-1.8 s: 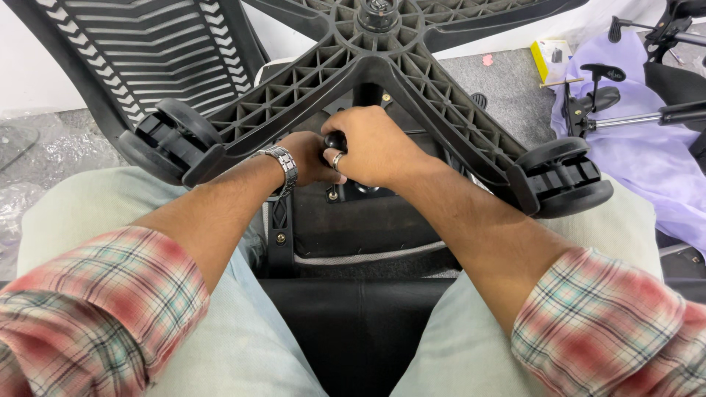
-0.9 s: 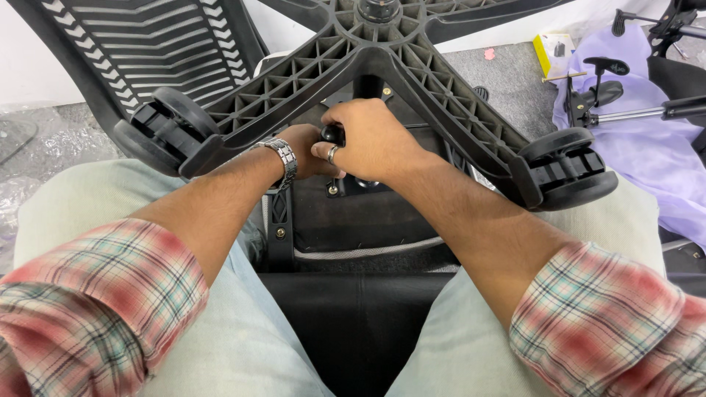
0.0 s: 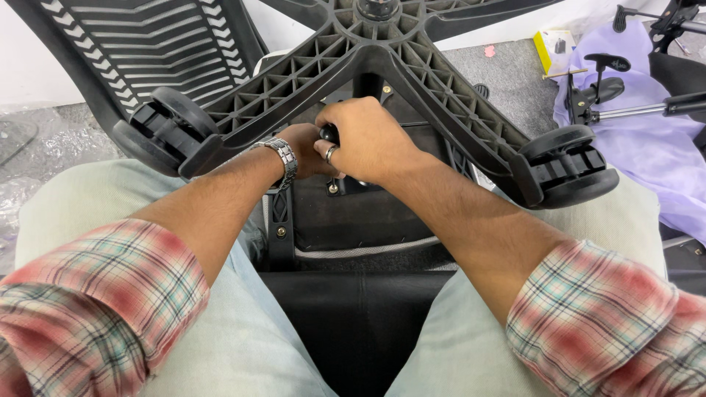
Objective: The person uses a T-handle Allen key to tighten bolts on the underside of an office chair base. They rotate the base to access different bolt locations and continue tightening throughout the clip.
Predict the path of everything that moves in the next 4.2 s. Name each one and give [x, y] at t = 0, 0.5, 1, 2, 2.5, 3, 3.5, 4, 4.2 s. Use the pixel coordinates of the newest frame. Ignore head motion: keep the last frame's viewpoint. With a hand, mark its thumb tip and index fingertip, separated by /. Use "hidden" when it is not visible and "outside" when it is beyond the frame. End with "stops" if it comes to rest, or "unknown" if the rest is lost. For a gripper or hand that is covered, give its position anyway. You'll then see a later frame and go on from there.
right hand: [316, 148]/[324, 126] [319, 149]/[338, 136] [315, 146]/[344, 140] [319, 147]/[320, 127] [332, 153]/[321, 133] [325, 153]/[321, 125] [322, 155]/[323, 129] [320, 151]/[325, 128] [328, 152]/[318, 130]

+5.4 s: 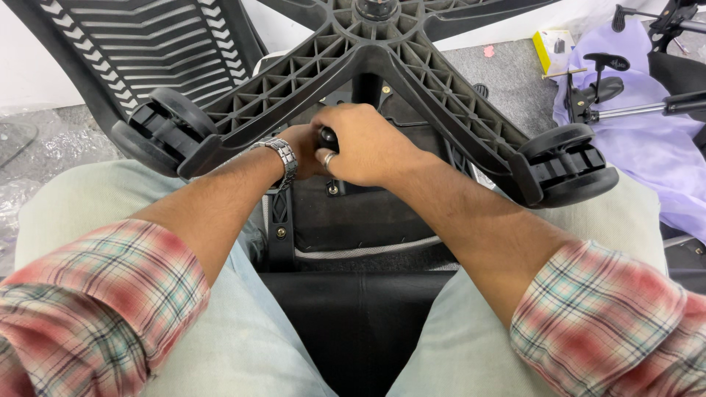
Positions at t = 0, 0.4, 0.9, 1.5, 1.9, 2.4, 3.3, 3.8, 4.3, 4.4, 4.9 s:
black-handled screwdriver: [328, 138] [327, 138] [329, 134] [331, 140] [326, 128] [311, 149] [348, 134] [346, 129] [340, 128] [340, 127] [333, 125]
left hand: [341, 179]/[340, 157] [342, 182]/[336, 163] [342, 180]/[321, 169] [344, 177]/[336, 151] [343, 163]/[336, 150] [336, 129]/[325, 135] [360, 150]/[338, 136] [353, 146]/[332, 138] [345, 148]/[325, 143] [343, 147]/[323, 140] [335, 144]/[316, 135]
right hand: [322, 156]/[317, 132] [326, 153]/[320, 136] [317, 147]/[330, 124] [339, 154]/[318, 129] [350, 118]/[343, 113] [338, 195]/[347, 187] [330, 208]/[339, 201] [340, 203]/[337, 198] [326, 202]/[343, 197] [329, 202]/[343, 197] [342, 203]/[335, 200]

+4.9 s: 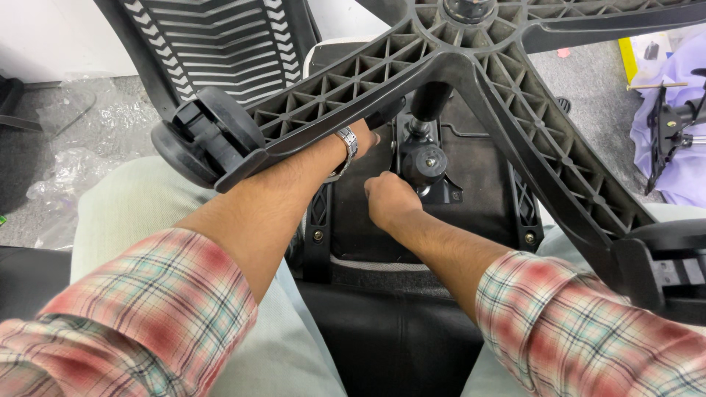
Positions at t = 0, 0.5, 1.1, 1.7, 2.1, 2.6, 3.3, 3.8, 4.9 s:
black-handled screwdriver: [378, 117] [381, 117] [380, 117] [379, 117] [378, 118] [354, 129] [335, 209] [350, 234] [365, 243]
small metal bolt: hidden hidden hidden hidden [371, 196] [370, 173] [401, 163] [418, 195] [421, 241]
left hand: [379, 138]/[359, 126] [380, 138]/[360, 125] [380, 139]/[359, 128] [378, 140]/[357, 127] [378, 139]/[357, 122] [368, 147]/[349, 138] [385, 167]/[380, 180] [405, 188]/[385, 198] [411, 222]/[398, 237]
right hand: [379, 201]/[372, 196] [369, 195]/[382, 195] [381, 202]/[381, 195] [372, 201]/[375, 191] [367, 211]/[373, 201] [366, 183]/[372, 171] [390, 180]/[401, 154] [401, 208]/[412, 174] [413, 240]/[409, 228]

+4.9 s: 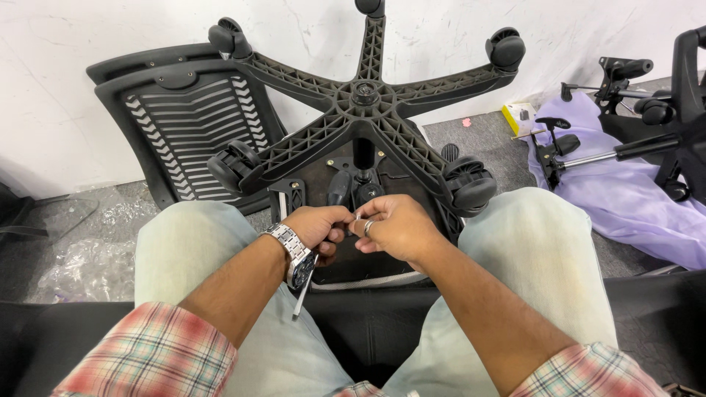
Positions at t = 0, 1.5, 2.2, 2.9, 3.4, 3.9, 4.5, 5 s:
black-handled screwdriver: [322, 234] [540, 230] [619, 285] [615, 321] [623, 284] [587, 241] [443, 229] [438, 254]
small metal bolt: [354, 218] [652, 240] [644, 334] [639, 395] [662, 391] hidden hidden hidden
left hand: [352, 216]/[344, 226] [595, 222]/[587, 238] [691, 273]/[664, 295] [664, 331]/[644, 342] [687, 282]/[664, 292] [621, 239]/[605, 242] [445, 260]/[456, 255] [404, 164]/[414, 197]
right hand: [355, 227]/[354, 223] [607, 233]/[597, 237] [662, 321]/[655, 328] outside [674, 296]/[657, 286] [647, 190]/[606, 209] [439, 231]/[447, 229] [430, 266]/[450, 253]

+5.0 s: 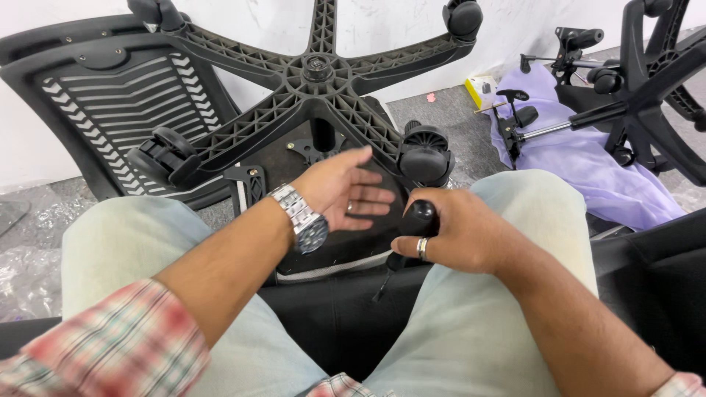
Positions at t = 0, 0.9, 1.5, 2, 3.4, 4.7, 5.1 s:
black-handled screwdriver: [408, 237] [454, 180] [453, 186] [437, 189] [418, 198] [412, 199] [408, 202]
office chair seat with five-star wheeled base: [320, 107] [320, 103] [316, 98] [306, 99] [294, 103] stops
left hand: [369, 149]/[383, 181] [342, 142]/[347, 152] [299, 139]/[304, 157] [271, 132]/[289, 152] [373, 228]/[370, 217] [381, 232]/[378, 214] [375, 229]/[367, 212]
right hand: [401, 250]/[419, 235] [452, 186]/[475, 167] [456, 189]/[470, 165] [437, 193]/[446, 167] [437, 197]/[414, 196] [431, 200]/[409, 200] [428, 204]/[405, 201]

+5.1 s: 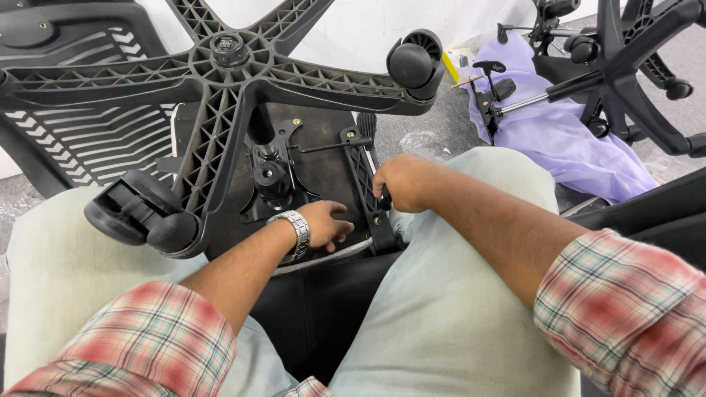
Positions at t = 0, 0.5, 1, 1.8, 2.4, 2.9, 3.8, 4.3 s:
black-handled screwdriver: [384, 198] [372, 184] [322, 185] [272, 228] [279, 220] [285, 187] [285, 178] [291, 173]
office chair seat with five-star wheeled base: [243, 94] [245, 96] [245, 96] [269, 108] [269, 108] [269, 109] [265, 109] [275, 97]
left hand: [350, 229]/[342, 209] [350, 221]/[340, 186] [348, 196]/[332, 207] [296, 187]/[287, 207] [306, 185]/[285, 193] [310, 188]/[282, 189] [306, 189]/[275, 180] [313, 185]/[281, 175]
right hand: [405, 200]/[380, 197] [375, 195]/[366, 184] [347, 146]/[350, 164] [367, 181]/[385, 178] [373, 195]/[390, 194] [372, 205]/[383, 207] [373, 212]/[383, 201] [379, 212]/[392, 206]

